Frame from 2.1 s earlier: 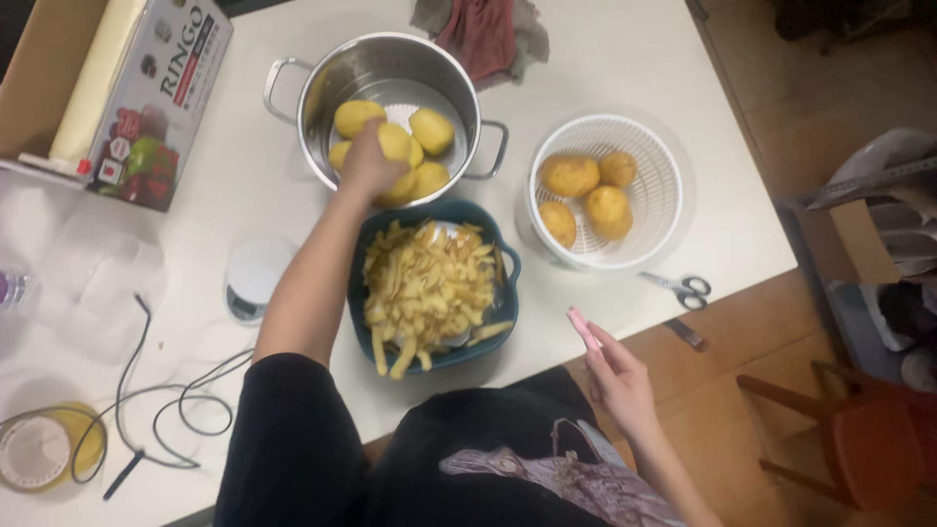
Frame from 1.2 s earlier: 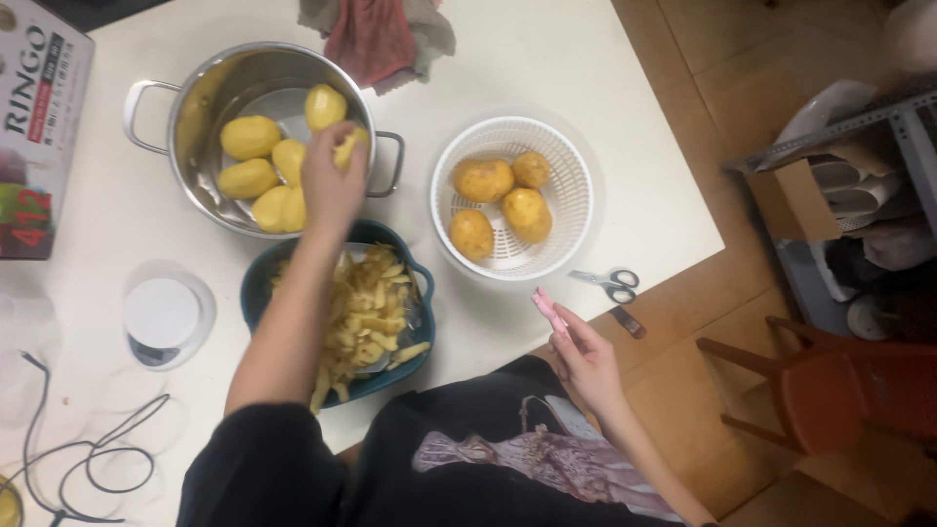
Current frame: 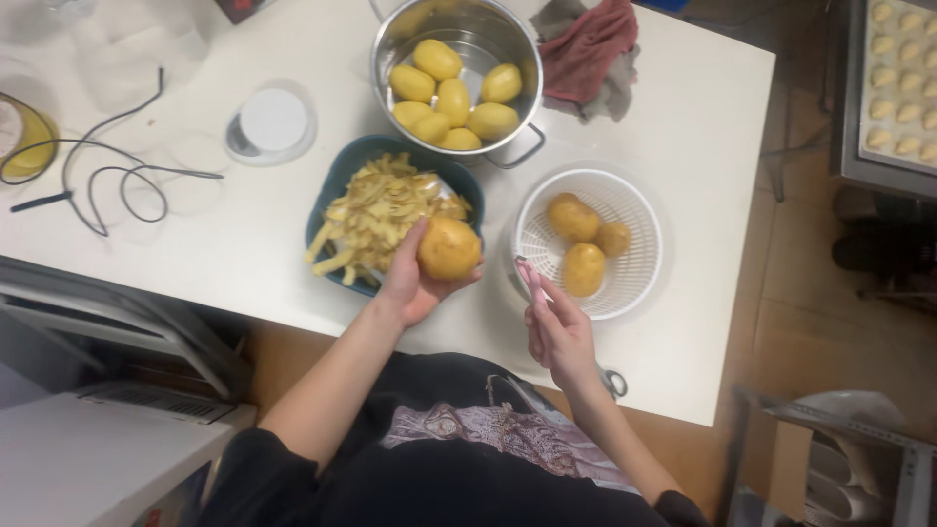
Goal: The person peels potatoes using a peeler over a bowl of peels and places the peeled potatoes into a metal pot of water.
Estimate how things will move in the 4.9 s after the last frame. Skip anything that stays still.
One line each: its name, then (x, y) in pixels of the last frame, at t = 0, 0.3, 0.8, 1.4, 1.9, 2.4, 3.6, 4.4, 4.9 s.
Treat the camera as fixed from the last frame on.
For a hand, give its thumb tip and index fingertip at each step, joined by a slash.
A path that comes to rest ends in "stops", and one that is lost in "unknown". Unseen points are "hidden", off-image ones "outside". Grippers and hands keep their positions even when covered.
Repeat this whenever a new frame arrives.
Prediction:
pink peeler: (531, 281) (489, 264) (374, 196) (367, 252) (352, 206) (382, 203) (369, 196) (405, 227) (356, 257)
large potato: (448, 249) (405, 257) (366, 210) (336, 194) (318, 181) (349, 198) (345, 197) (366, 212) (341, 186)
left hand: (417, 217)/(465, 228) (376, 245)/(413, 245) (337, 192)/(356, 168) (287, 170)/(336, 164) (288, 158)/(315, 147) (307, 169)/(337, 159) (312, 162)/(345, 161) (340, 179)/(366, 180) (311, 155)/(337, 155)
right hand: (539, 305)/(533, 275) (503, 293)/(499, 260) (401, 236)/(391, 201) (383, 277)/(379, 245) (377, 242)/(366, 212) (406, 233)/(393, 193) (390, 231)/(383, 197) (420, 255)/(416, 224) (380, 280)/(368, 256)

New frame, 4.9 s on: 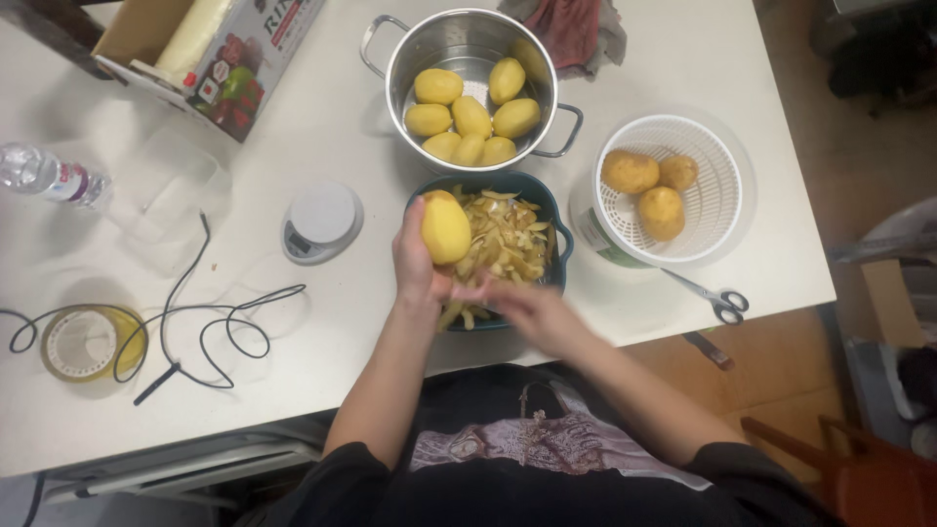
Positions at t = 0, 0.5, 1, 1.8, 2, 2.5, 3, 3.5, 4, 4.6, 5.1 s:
pink peeler: (471, 291) (527, 260) (528, 258) (502, 233) (476, 275) (523, 211) (468, 275) (486, 213) (467, 295) (486, 225) (463, 305)
large potato: (445, 227) (453, 235) (452, 238) (473, 239) (450, 213) (463, 216) (442, 214) (464, 236) (434, 226) (455, 241) (425, 229)
left hand: (421, 204)/(439, 200) (425, 215)/(457, 211) (421, 220)/(463, 215) (450, 210)/(469, 206) (423, 193)/(457, 190) (448, 203)/(471, 193) (421, 205)/(451, 195) (446, 216)/(458, 198) (411, 210)/(439, 202) (437, 215)/(457, 207) (403, 213)/(426, 205)
right hand: (498, 309)/(481, 288) (541, 280)/(526, 260) (548, 271)/(528, 255) (523, 265)/(515, 235) (505, 300)/(496, 272) (545, 243)/(536, 210) (498, 297)/(485, 269) (515, 244)/(502, 214) (495, 313)/(481, 287) (507, 252)/(494, 220) (489, 316)/(476, 295)

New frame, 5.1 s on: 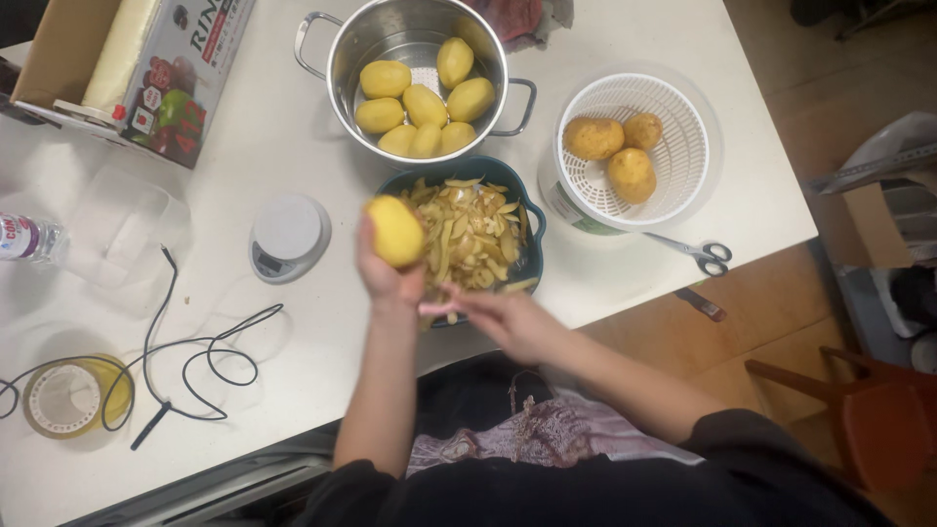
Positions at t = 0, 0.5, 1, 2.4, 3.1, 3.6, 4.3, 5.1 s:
pink peeler: (441, 305) (466, 244) (453, 228) (453, 234) (442, 203) (451, 259) (428, 258) (436, 202)
large potato: (394, 231) (410, 230) (421, 231) (408, 231) (423, 233) (393, 223) (387, 213) (420, 230)
left hand: (368, 219)/(392, 207) (374, 212)/(410, 196) (403, 213)/(424, 200) (383, 208)/(401, 197) (402, 210)/(415, 196) (358, 204)/(381, 192) (359, 201)/(373, 191) (399, 208)/(423, 194)
right hand: (469, 312)/(453, 293) (493, 265)/(475, 233) (485, 254)/(469, 224) (486, 252)/(467, 225) (474, 227)/(459, 195) (477, 278)/(460, 247) (456, 283)/(444, 257) (467, 225)/(442, 190)

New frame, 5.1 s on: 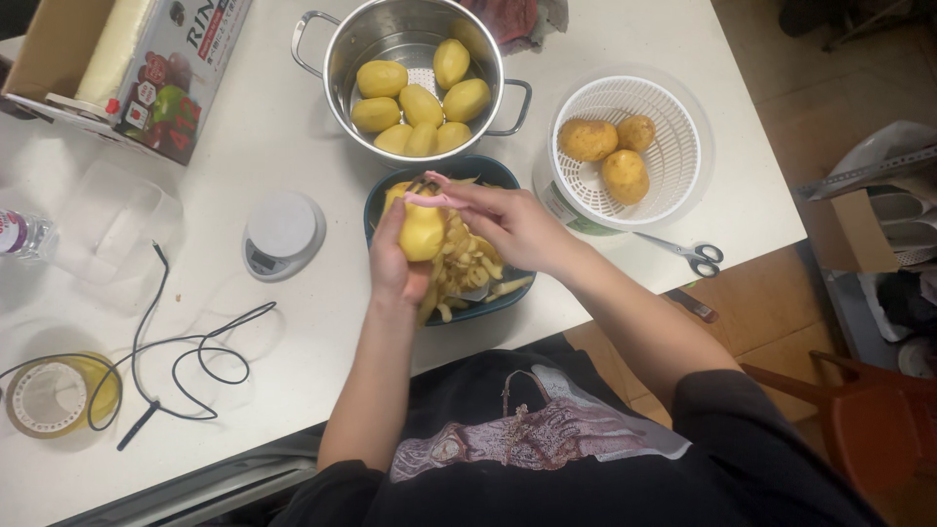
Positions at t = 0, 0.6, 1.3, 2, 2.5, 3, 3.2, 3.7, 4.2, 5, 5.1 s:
pink peeler: (433, 195) (423, 269) (456, 261) (440, 246) (470, 221) (447, 203) (433, 208) (443, 243) (450, 231) (451, 245) (449, 231)
large potato: (417, 224) (385, 217) (391, 220) (397, 228) (410, 220) (426, 225) (404, 220) (410, 239) (411, 226) (406, 219) (412, 217)
left hand: (396, 201)/(420, 187) (350, 206)/(380, 194) (356, 208)/(381, 191) (378, 209)/(397, 200) (376, 207)/(407, 197) (392, 209)/(430, 200) (385, 203)/(410, 192) (394, 225)/(408, 211) (387, 212)/(404, 195) (367, 203)/(414, 194) (375, 202)/(417, 192)
right hand: (464, 218)/(439, 182) (451, 287)/(437, 263) (478, 274)/(459, 251) (464, 276)/(445, 254) (496, 244)/(480, 214) (475, 228)/(457, 194) (460, 228)/(437, 193) (469, 269)/(453, 236) (477, 254)/(457, 223) (482, 267)/(466, 234) (474, 256)/(460, 221)

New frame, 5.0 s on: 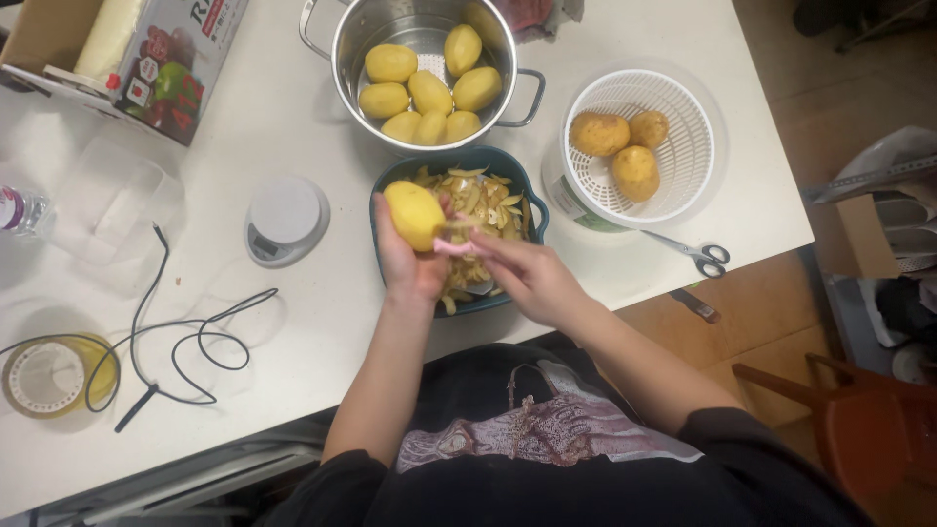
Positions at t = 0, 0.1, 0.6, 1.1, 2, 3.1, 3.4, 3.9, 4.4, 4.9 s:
pink peeler: (458, 243) (457, 229) (448, 261) (439, 244) (487, 222) (499, 247) (517, 242) (489, 233) (477, 273) (508, 251)
large potato: (413, 215) (419, 213) (397, 213) (397, 200) (429, 231) (420, 237) (440, 231) (437, 217) (419, 242) (438, 241)
left hand: (374, 198)/(421, 190) (383, 197)/(425, 188) (356, 201)/(403, 185) (362, 188)/(396, 172) (415, 217)/(428, 200) (405, 228)/(419, 211) (412, 220)/(441, 207) (426, 204)/(443, 191) (416, 233)/(409, 220) (401, 230)/(428, 209)
right hand: (489, 266)/(474, 232) (481, 254)/(468, 218) (479, 278)/(465, 248) (465, 271)/(452, 242) (513, 248)/(500, 212) (519, 262)/(502, 244) (540, 261)/(523, 238) (519, 261)/(505, 229) (502, 288)/(485, 264) (531, 264)/(509, 245)

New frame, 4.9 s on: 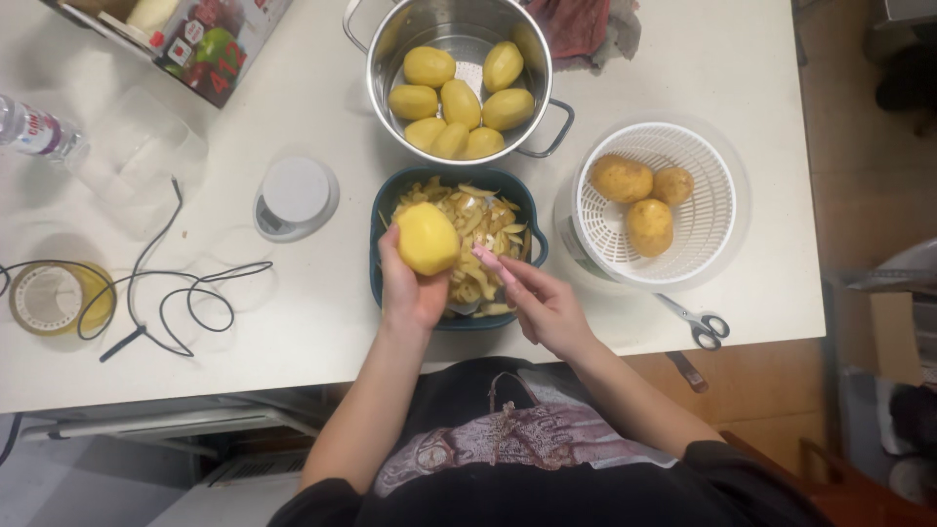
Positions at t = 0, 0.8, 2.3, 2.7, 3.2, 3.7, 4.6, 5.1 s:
pink peeler: (492, 263) (477, 268) (447, 285) (506, 267) (491, 232) (461, 269) (450, 259) (430, 276)
large potato: (426, 239) (421, 255) (392, 245) (426, 274) (456, 294) (395, 246) (395, 233) (386, 211)
left hand: (390, 222)/(422, 205) (403, 235)/(417, 222) (350, 228)/(396, 221) (431, 280)/(427, 245) (479, 338)/(440, 250) (362, 231)/(390, 213) (383, 219)/(386, 204) (354, 210)/(375, 192)
right hand: (511, 282)/(495, 257) (507, 298)/(495, 266) (475, 313)/(463, 284) (517, 290)/(505, 259) (490, 264)/(480, 232) (488, 298)/(477, 258) (486, 292)/(467, 258) (461, 303)/(445, 266)

